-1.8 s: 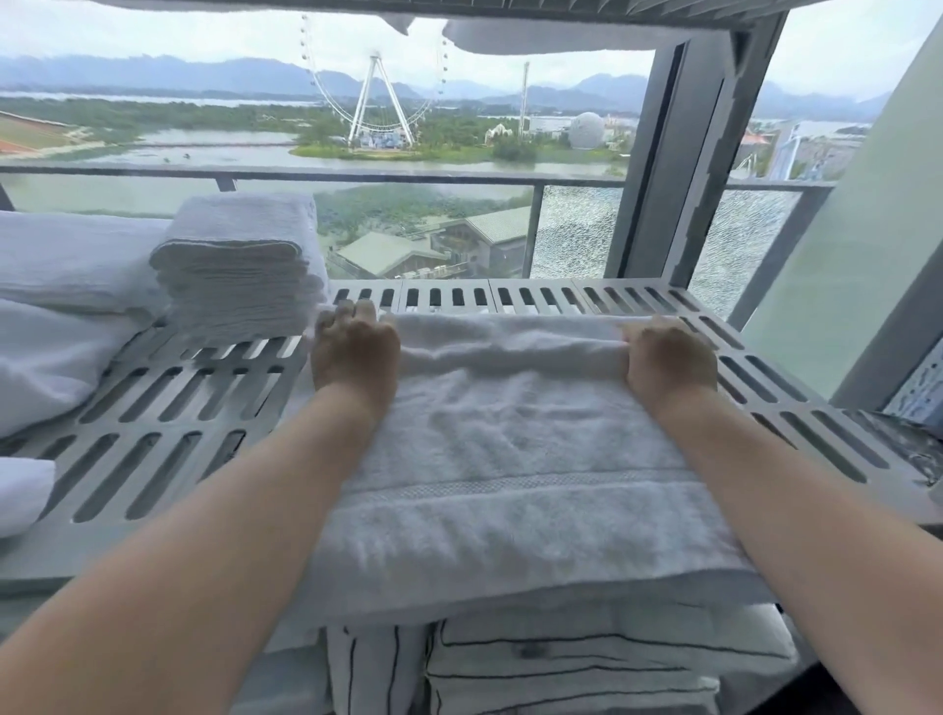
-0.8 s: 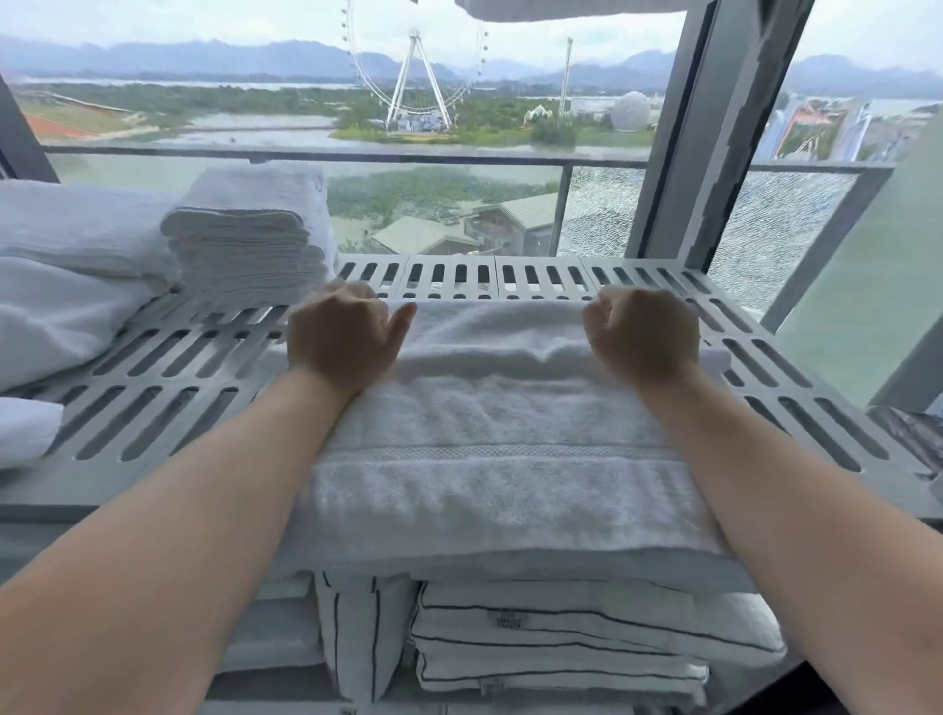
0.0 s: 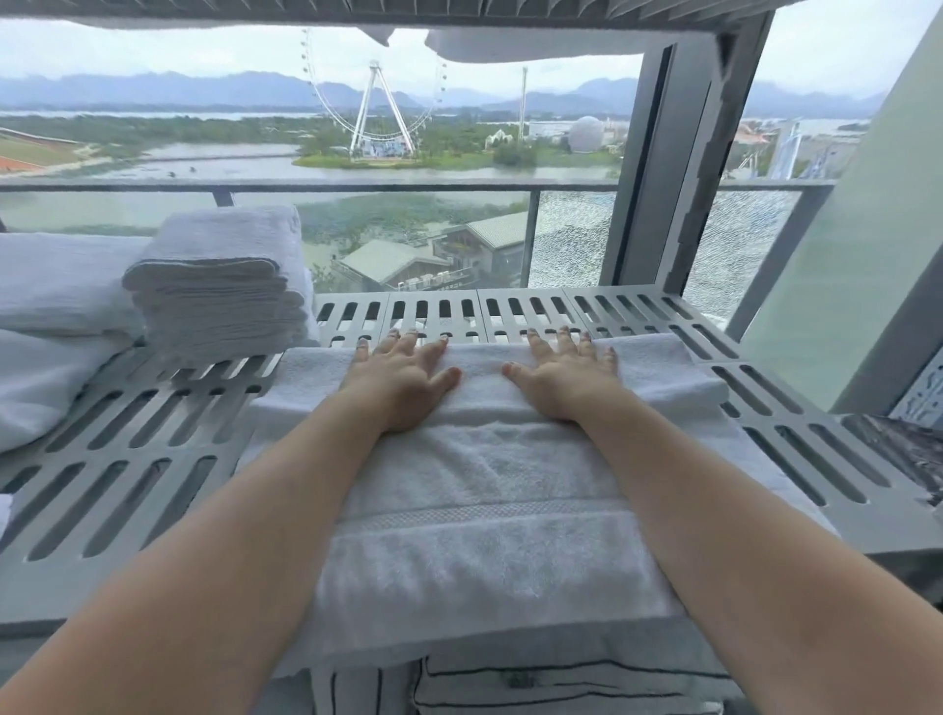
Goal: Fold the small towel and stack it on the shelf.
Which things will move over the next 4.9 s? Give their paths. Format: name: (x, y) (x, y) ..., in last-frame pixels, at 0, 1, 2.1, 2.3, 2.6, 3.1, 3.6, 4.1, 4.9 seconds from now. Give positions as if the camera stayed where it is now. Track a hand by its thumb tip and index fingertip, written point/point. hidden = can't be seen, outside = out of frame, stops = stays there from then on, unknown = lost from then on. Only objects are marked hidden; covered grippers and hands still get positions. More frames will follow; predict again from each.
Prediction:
small white towel: (486, 486) (535, 502) (508, 481) (502, 442) (482, 397) (489, 394) (499, 397) (489, 397) (490, 397)
left hand: (458, 365)/(443, 335) (537, 608)/(497, 496) (281, 481)/(322, 471) (290, 389)/(321, 385) (328, 338)/(344, 333) (361, 339)/(377, 334) (433, 331)/(434, 334) (433, 332)/(433, 336) (437, 335)/(459, 325)
right hand: (502, 362)/(533, 328) (581, 566)/(576, 525) (738, 492)/(724, 495) (708, 397)/(694, 397) (617, 326)/(599, 331) (585, 298)/(567, 300) (589, 313)/(596, 324) (553, 338)/(552, 336) (643, 349)/(698, 353)

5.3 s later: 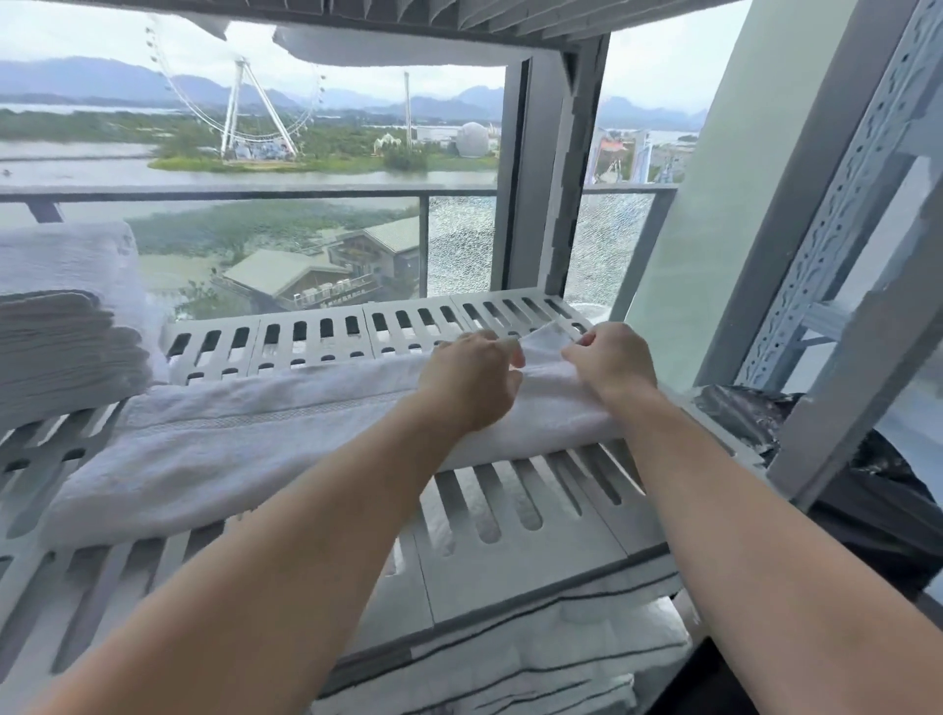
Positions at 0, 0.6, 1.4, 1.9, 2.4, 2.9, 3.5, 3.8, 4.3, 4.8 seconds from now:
small white towel: (368, 420) (371, 417) (379, 417) (392, 421) (315, 430) (240, 418) (241, 421) (257, 422) (258, 434) (241, 436)
left hand: (522, 367)/(521, 358) (580, 414)/(539, 353) (566, 395)/(526, 356) (457, 412)/(424, 369) (231, 425)/(244, 418) (30, 383)/(82, 405) (164, 337)/(188, 339) (213, 381)/(219, 382) (185, 424)/(185, 367) (167, 447)/(163, 396)
right hand: (574, 350)/(579, 364) (544, 351)/(566, 354) (542, 327)/(572, 345) (531, 348)/(548, 347) (249, 327)/(247, 312) (110, 367)/(137, 365) (49, 482)/(99, 489) (43, 541)/(57, 545) (286, 405)/(336, 399) (290, 410)/(341, 409)

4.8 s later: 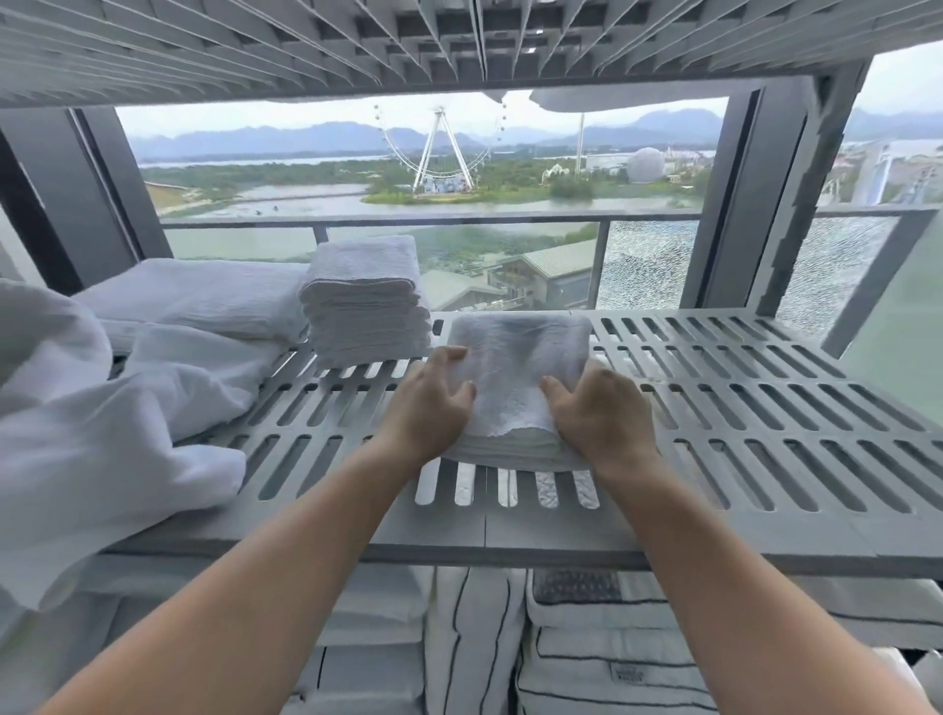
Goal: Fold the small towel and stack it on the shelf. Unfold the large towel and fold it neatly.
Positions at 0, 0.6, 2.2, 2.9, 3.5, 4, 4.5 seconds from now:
small white towel: (513, 386) (412, 250) (360, 230) stops
larger white towel: (118, 442) (118, 442) (118, 442) (118, 442) (243, 495) (432, 489) (501, 457)
left hand: (470, 384)/(465, 351) (357, 253)/(360, 207) (323, 235)/(321, 245) (227, 287)/(235, 305) (202, 383)/(208, 387) (350, 423)/(356, 413) (473, 267)/(471, 237)
right hand: (550, 373)/(580, 381) (456, 257)/(465, 259) (399, 236)/(422, 230) (213, 321)/(255, 367) (255, 400)/(238, 390) (445, 341)/(430, 323) (562, 324)/(589, 313)

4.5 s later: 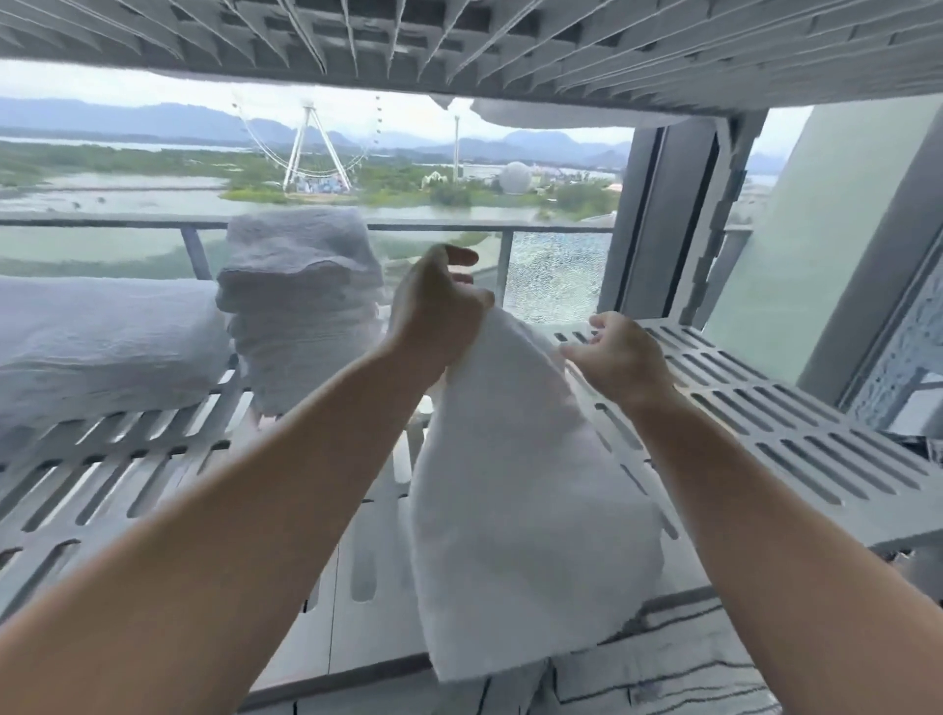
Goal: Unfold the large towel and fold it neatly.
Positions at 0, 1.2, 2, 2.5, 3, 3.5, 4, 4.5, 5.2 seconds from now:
larger white towel: (523, 501) (520, 443) (558, 431) (578, 425) (579, 437) (560, 437) (555, 445) (564, 435) (638, 462)
left hand: (484, 294)/(477, 260) (518, 314)/(513, 310) (535, 362)/(520, 352) (526, 360)/(519, 358) (523, 387)/(536, 364) (473, 310)/(489, 305) (529, 361)/(519, 363) (566, 403)/(536, 393) (724, 522)/(689, 493)
right hand: (564, 349)/(583, 335) (593, 341)/(584, 351) (565, 388)/(575, 369) (652, 326)/(633, 320) (660, 374)/(654, 373) (642, 313)/(625, 294) (596, 369)/(596, 345) (625, 394)/(615, 373) (764, 504)/(745, 493)

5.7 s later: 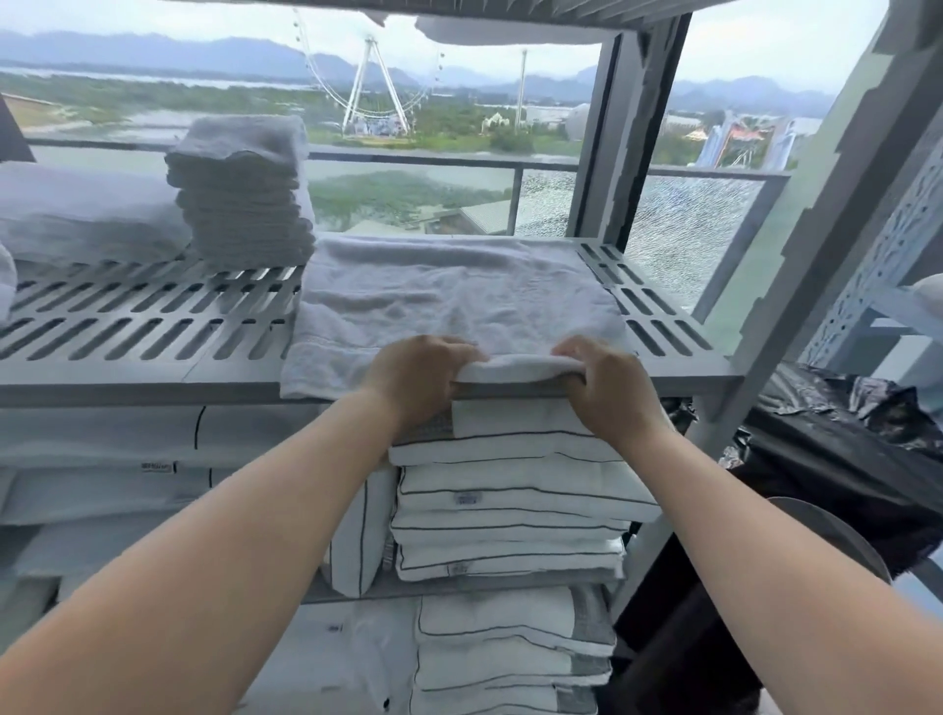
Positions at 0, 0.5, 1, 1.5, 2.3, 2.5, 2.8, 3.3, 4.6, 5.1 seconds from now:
larger white towel: (460, 313) (474, 309) (480, 291) (493, 326) (501, 330) (485, 322) (463, 326) (456, 323) (447, 323) (439, 321)
left hand: (456, 371)/(487, 352) (446, 367)/(469, 361) (449, 332)/(469, 327) (469, 419)/(493, 364) (344, 350)/(345, 340) (299, 342)/(314, 334) (279, 315)/(297, 321) (295, 301)/(296, 283) (294, 304)/(281, 314) (252, 298)/(275, 302)
right hand: (573, 371)/(558, 356) (594, 368)/(583, 356) (631, 307)/(621, 298) (587, 394)/(585, 380) (422, 374)/(426, 355) (369, 348)/(368, 337) (320, 339)/(337, 341) (327, 314)/(333, 303) (320, 340)/(333, 337) (324, 340)/(335, 328)

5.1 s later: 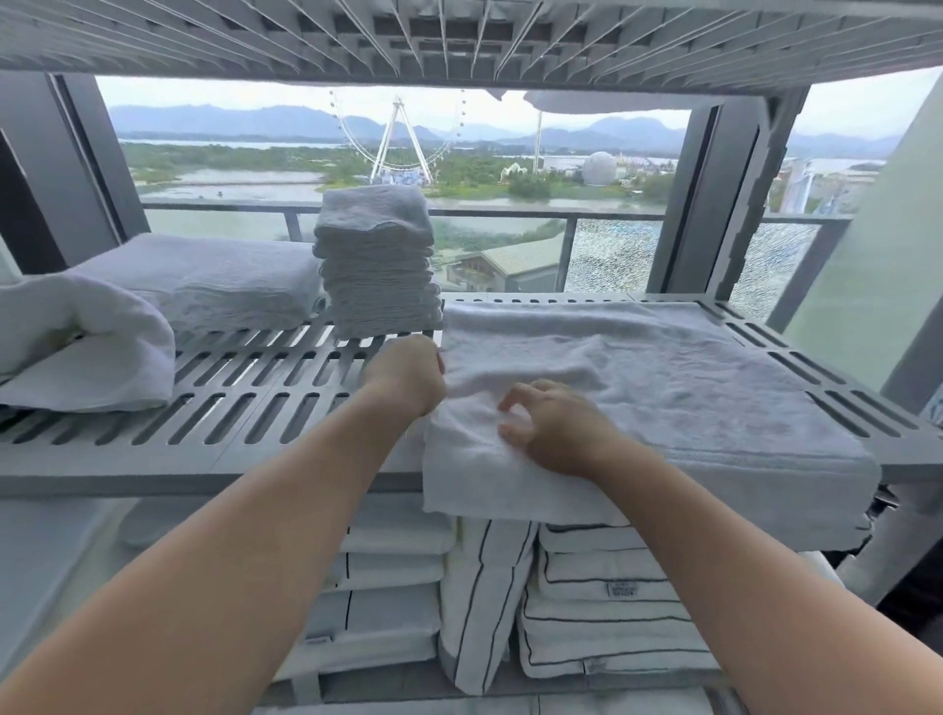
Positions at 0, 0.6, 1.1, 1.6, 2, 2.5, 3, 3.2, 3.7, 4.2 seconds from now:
larger white towel: (626, 401) (623, 406) (564, 390) (557, 381) (562, 377) (579, 389) (581, 390) (597, 389) (651, 406) (634, 407)
left hand: (421, 376)/(440, 378) (479, 336)/(451, 323) (476, 348)/(471, 350) (470, 345)/(457, 347) (432, 345)/(426, 338) (438, 348)/(440, 329) (437, 407)/(470, 381) (452, 394)/(462, 384) (459, 358)/(466, 369) (434, 395)/(425, 392)
right hand: (499, 421)/(499, 405) (539, 324)/(539, 333) (438, 320)/(467, 321) (469, 287)/(476, 308) (456, 283)/(461, 295) (469, 326)/(471, 318) (462, 320)/(476, 338) (459, 353)/(476, 383) (494, 378)/(502, 396) (456, 414)/(464, 395)

